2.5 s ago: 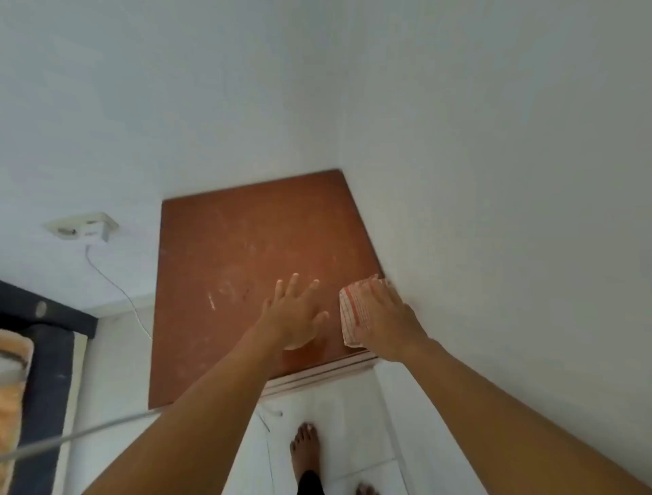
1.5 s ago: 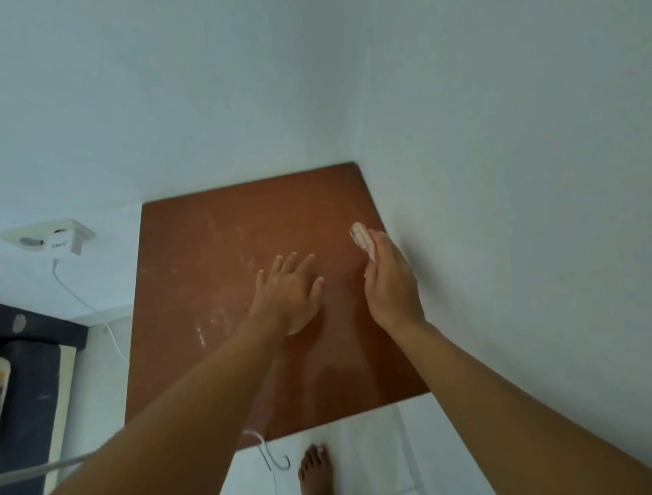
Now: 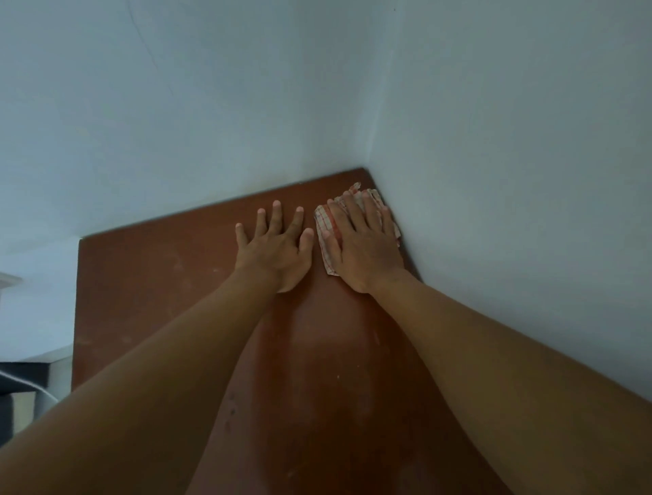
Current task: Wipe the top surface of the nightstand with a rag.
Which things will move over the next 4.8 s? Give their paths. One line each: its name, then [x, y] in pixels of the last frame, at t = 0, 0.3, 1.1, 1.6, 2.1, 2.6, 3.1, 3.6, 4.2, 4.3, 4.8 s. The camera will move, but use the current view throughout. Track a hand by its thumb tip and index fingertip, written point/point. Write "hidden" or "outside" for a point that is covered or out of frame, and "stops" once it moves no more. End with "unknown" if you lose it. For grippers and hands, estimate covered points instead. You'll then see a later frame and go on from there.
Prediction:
orange and white checked rag: [352, 225] [375, 277] [466, 475] outside [315, 231] [302, 207] [318, 260] [373, 431] outside outside [234, 230]
left hand: [309, 231]/[299, 206] [328, 280]/[313, 249] [389, 484]/[360, 413] outside/[357, 437] [269, 291]/[258, 255] [256, 243]/[252, 216] [261, 255]/[255, 234] [306, 421]/[292, 370] outside/[281, 427] [282, 476]/[270, 410] [200, 278]/[198, 249]
right hand: [331, 235]/[336, 204] [348, 287]/[354, 248] outside/[439, 458] outside [322, 242]/[326, 215] [276, 216]/[278, 188] [286, 277]/[291, 243] [344, 459]/[341, 414] outside outside [233, 230]/[234, 215]

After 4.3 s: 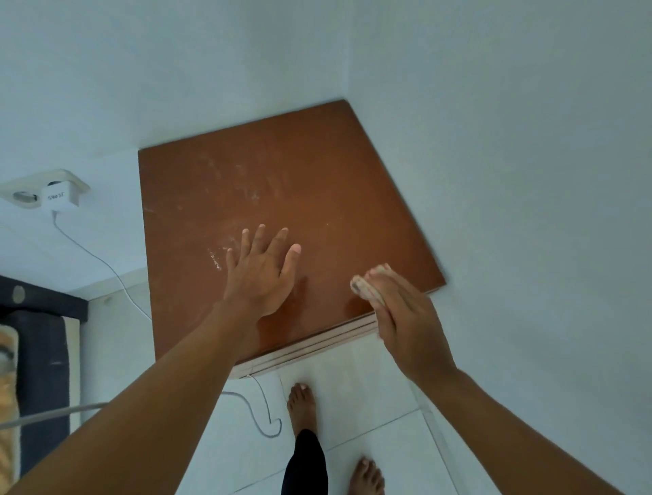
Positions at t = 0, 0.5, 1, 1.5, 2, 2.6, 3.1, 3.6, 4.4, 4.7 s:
orange and white checked rag: [369, 288] [255, 125] [261, 139] [277, 182] [315, 281] [334, 351] [222, 153] [221, 146] [245, 220] [272, 296]
left hand: [294, 247]/[284, 228] [234, 150]/[229, 140] [231, 145]/[226, 136] [243, 172]/[237, 166] [254, 243]/[247, 227] [241, 274]/[236, 252] [195, 178]/[189, 165] [189, 159]/[182, 143] [200, 212]/[194, 196] [206, 259]/[200, 240]
right hand: [378, 294]/[371, 274] [254, 121]/[253, 117] [246, 140]/[245, 122] [258, 190]/[261, 168] [299, 296]/[295, 266] [342, 359]/[334, 331] [218, 147]/[222, 138] [205, 153]/[206, 133] [225, 230]/[228, 204] [258, 311]/[257, 281]

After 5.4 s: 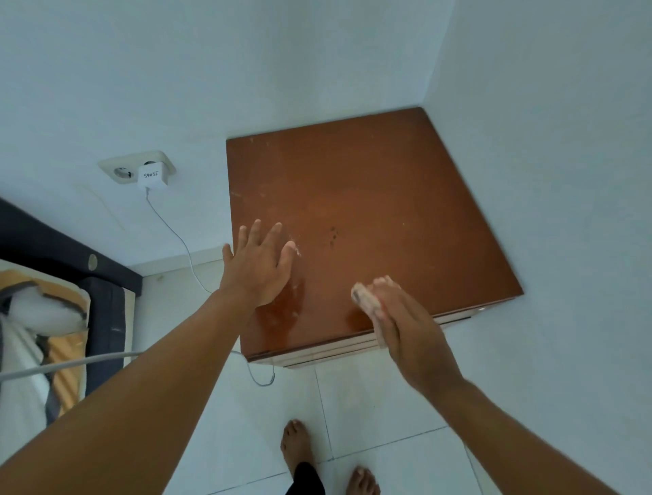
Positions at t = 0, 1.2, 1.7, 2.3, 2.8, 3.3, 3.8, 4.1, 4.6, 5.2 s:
orange and white checked rag: [370, 302] [268, 157] [306, 237] [381, 381] [393, 278] [380, 375] [273, 172] [231, 130] [242, 147] [249, 151]
left hand: [290, 242]/[278, 222] [241, 163]/[235, 152] [263, 222]/[254, 209] [292, 274]/[280, 251] [308, 272]/[294, 249] [292, 261]/[278, 241] [239, 194]/[230, 182] [218, 159]/[212, 151] [221, 134]/[213, 122] [269, 150]/[258, 132]
right hand: [380, 308]/[371, 284] [253, 163]/[255, 146] [293, 253]/[290, 226] [408, 395]/[379, 365] [390, 298]/[369, 279] [404, 392]/[381, 359] [281, 173]/[273, 155] [238, 133]/[233, 121] [264, 130]/[260, 119] [299, 154]/[296, 140]

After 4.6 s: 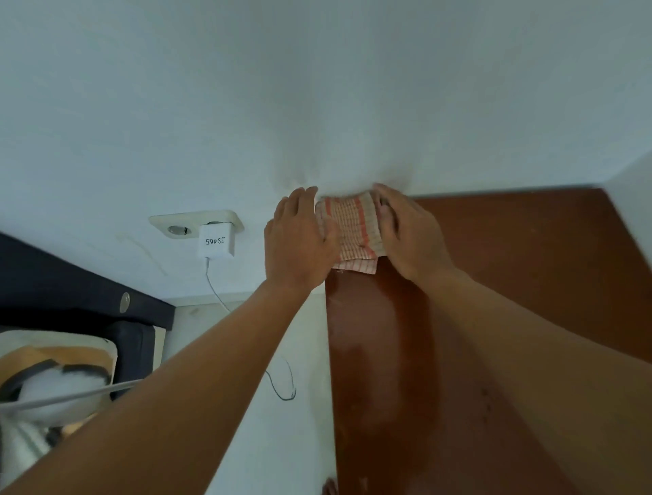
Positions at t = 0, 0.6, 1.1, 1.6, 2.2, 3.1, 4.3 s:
orange and white checked rag: [350, 231] [353, 229] [359, 273] [376, 406] outside [411, 446] [389, 422]
left hand: [328, 217]/[315, 191] [381, 232]/[366, 201] [386, 283]/[362, 248] [410, 420]/[380, 372] outside [451, 467]/[424, 411] [400, 448]/[378, 410]
right hand: [385, 210]/[377, 189] [426, 246]/[418, 220] [426, 263]/[409, 244] [505, 430]/[487, 379] outside/[527, 453] [540, 462]/[518, 416] [526, 462]/[505, 400]

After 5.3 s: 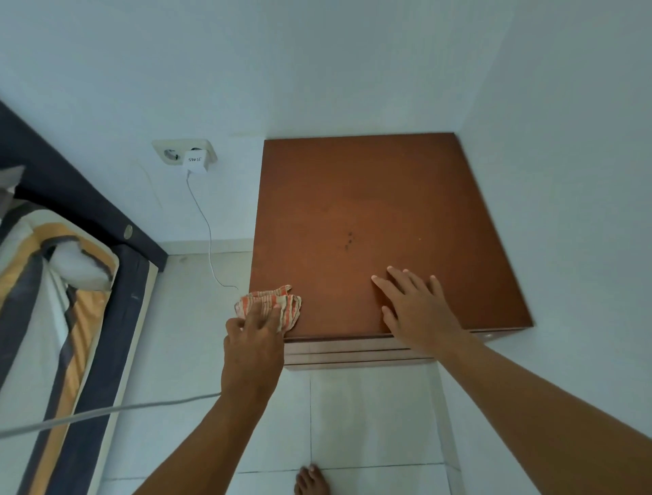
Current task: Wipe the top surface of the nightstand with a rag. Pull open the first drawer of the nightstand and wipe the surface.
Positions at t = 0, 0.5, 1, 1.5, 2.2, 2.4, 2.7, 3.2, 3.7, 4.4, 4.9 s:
orange and white checked rag: [270, 308] [358, 325] [383, 328] [416, 380] [376, 404] [389, 378] [389, 369] [380, 368] [378, 372] [379, 380] [388, 361]
first wooden nightstand drawer: [377, 345] [377, 345] [377, 345] [377, 345] [377, 345] [377, 345] [377, 345] [384, 343] [386, 352] [393, 360] [396, 363]
left hand: [271, 340]/[272, 314] [361, 329]/[354, 330] [355, 304]/[362, 319] [327, 385]/[321, 366] [328, 380]/[323, 365] [301, 385]/[287, 344] [290, 394]/[279, 340] [295, 374]/[282, 323] [293, 356]/[279, 317] [292, 350]/[281, 312] [293, 352]/[282, 312]
right hand: [387, 304]/[378, 275] [390, 334]/[371, 301] [388, 323]/[385, 314] [410, 387]/[406, 364] [378, 397]/[366, 380] [407, 398]/[389, 341] [399, 379]/[394, 324] [384, 377]/[393, 326] [375, 372]/[391, 328] [379, 373]/[384, 328] [398, 365]/[395, 339]

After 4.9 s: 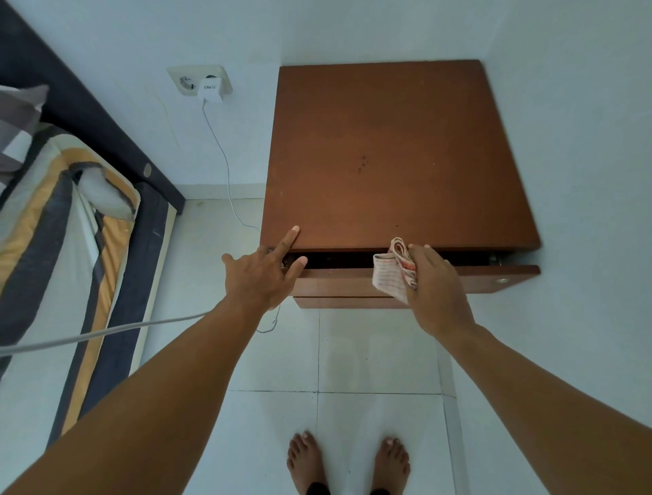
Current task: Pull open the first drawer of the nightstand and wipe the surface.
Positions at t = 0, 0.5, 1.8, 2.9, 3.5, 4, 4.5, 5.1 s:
orange and white checked rag: [393, 272] [388, 303] [362, 273] [446, 253] [432, 269] [501, 284] [350, 280] [498, 282]
left hand: [304, 257]/[294, 223] [302, 279]/[281, 247] [312, 286]/[285, 262] [310, 282]/[286, 257] [301, 296]/[288, 265] [301, 299]/[288, 263] [300, 303]/[288, 264] [308, 318]/[290, 273]
right hand: [403, 274]/[401, 253] [365, 296]/[385, 252] [349, 293]/[355, 262] [430, 272]/[429, 249] [426, 278]/[439, 262] [500, 297]/[506, 276] [346, 295]/[353, 272] [495, 293]/[499, 270]

